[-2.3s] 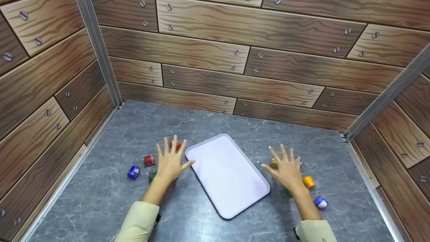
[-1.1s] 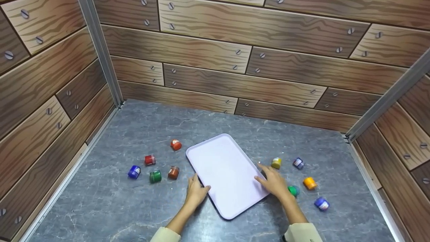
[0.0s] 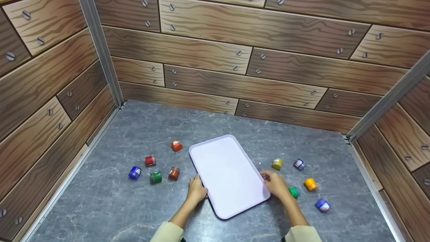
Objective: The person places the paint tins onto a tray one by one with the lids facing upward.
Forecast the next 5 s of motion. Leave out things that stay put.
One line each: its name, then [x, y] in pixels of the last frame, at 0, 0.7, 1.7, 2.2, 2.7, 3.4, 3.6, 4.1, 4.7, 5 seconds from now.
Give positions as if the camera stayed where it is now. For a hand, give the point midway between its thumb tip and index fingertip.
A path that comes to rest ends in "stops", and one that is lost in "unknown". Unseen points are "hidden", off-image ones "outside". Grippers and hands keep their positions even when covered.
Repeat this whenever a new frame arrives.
left hand: [209, 183] [206, 179] [205, 173] [205, 171] [205, 182] stops
right hand: [268, 179] [268, 184] [266, 191] [265, 194] [264, 194] [264, 194] [264, 194] [265, 194] [294, 182] [302, 181]

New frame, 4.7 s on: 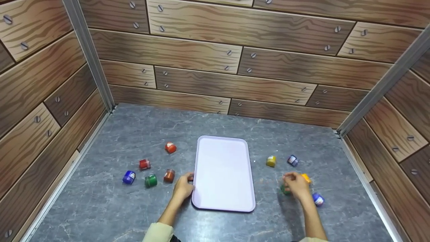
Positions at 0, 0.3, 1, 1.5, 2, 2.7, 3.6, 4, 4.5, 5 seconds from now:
green paint tin: [286, 190] [286, 190] [286, 190] [283, 189] [283, 189] [282, 184] [275, 180] [270, 180] [263, 179] [256, 180]
right hand: [289, 178] [296, 177] [293, 185] [289, 187] [289, 186] [288, 184] [280, 180] [274, 180] [267, 180] [261, 181]

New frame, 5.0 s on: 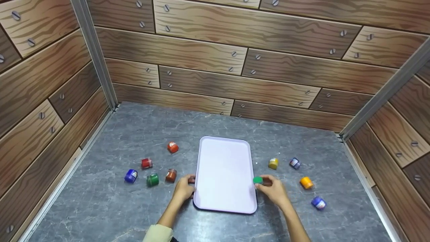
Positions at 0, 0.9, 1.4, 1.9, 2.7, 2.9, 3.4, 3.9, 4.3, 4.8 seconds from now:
green paint tin: [258, 182] [251, 188] [249, 194] [248, 199] stops
right hand: [263, 183] [255, 188] [254, 195] [254, 200] [253, 203] [253, 203] [255, 197] [266, 184] [274, 176] [282, 169]

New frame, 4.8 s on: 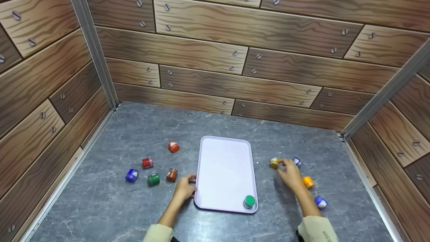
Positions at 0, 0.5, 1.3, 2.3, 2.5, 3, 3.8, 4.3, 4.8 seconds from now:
yellow paint tin: [274, 163] [274, 163] [272, 163] [271, 161] [272, 161] [272, 162] [268, 164] [264, 166] [260, 169]
right hand: [283, 168] [281, 167] [277, 165] [275, 163] [276, 164] [277, 165] [272, 166] [268, 168] [265, 171]

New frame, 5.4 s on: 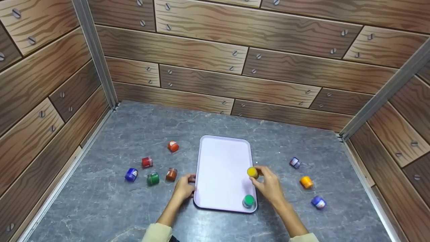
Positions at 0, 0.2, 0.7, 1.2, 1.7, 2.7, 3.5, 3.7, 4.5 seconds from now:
yellow paint tin: [253, 173] [250, 175] [245, 181] [237, 188] [235, 195] [234, 201] stops
right hand: [257, 175] [254, 177] [250, 183] [243, 189] [240, 197] [239, 203] [243, 198] [248, 193] [288, 180]

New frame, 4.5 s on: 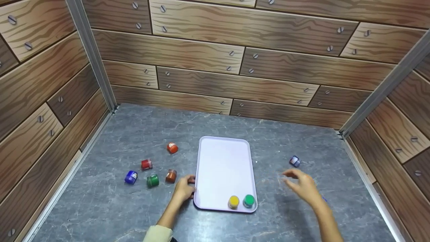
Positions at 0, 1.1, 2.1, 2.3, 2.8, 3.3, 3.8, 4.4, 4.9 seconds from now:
blue paint tin: [325, 200] [318, 200] [315, 204] [315, 205] [314, 205] [309, 200] [297, 197] [286, 192] [279, 190]
right hand: [288, 179] [323, 193] [317, 202] [317, 202] [316, 202] [310, 198] [300, 195] [289, 191] [283, 188]

